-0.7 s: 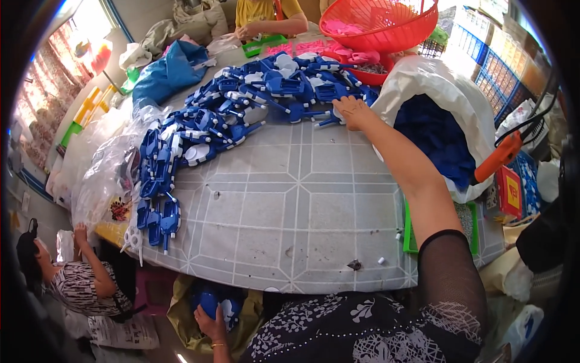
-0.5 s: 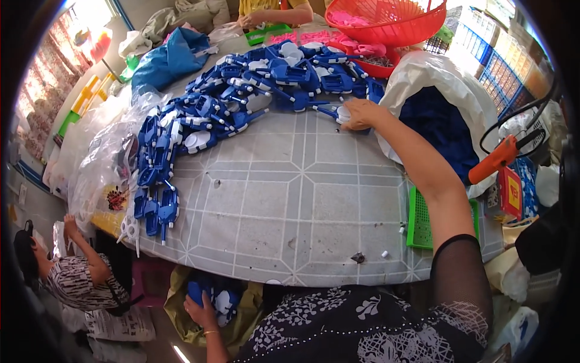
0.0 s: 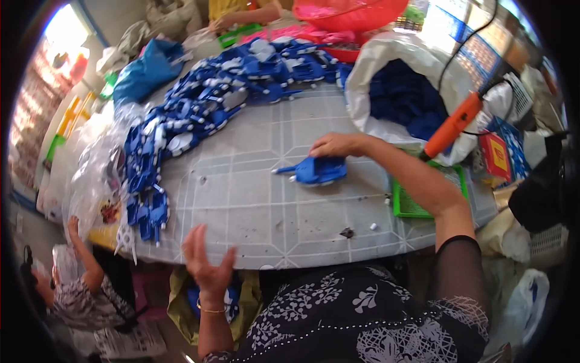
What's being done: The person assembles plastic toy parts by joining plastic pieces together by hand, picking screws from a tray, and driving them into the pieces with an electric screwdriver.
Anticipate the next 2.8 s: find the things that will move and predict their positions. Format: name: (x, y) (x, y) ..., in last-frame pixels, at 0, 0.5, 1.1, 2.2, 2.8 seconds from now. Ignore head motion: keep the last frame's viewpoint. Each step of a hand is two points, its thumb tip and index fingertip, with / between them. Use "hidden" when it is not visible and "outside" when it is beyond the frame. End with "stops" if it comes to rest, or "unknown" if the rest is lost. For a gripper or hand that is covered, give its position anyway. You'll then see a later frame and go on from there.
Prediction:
blue and white plastic toy body: (319, 170) (320, 182) (319, 186) stops
blue plastic cover piece: hidden hidden (330, 149) (337, 176) (334, 179)
left hand: (228, 247)/(202, 225) (325, 201)/(324, 171) (321, 174)/(315, 158) (324, 207)/(318, 168) (324, 205)/(319, 171)
right hand: (310, 155)/(309, 156) (381, 126)/(378, 114) (348, 157)/(340, 155) (346, 191)/(344, 167) (344, 195)/(338, 171)

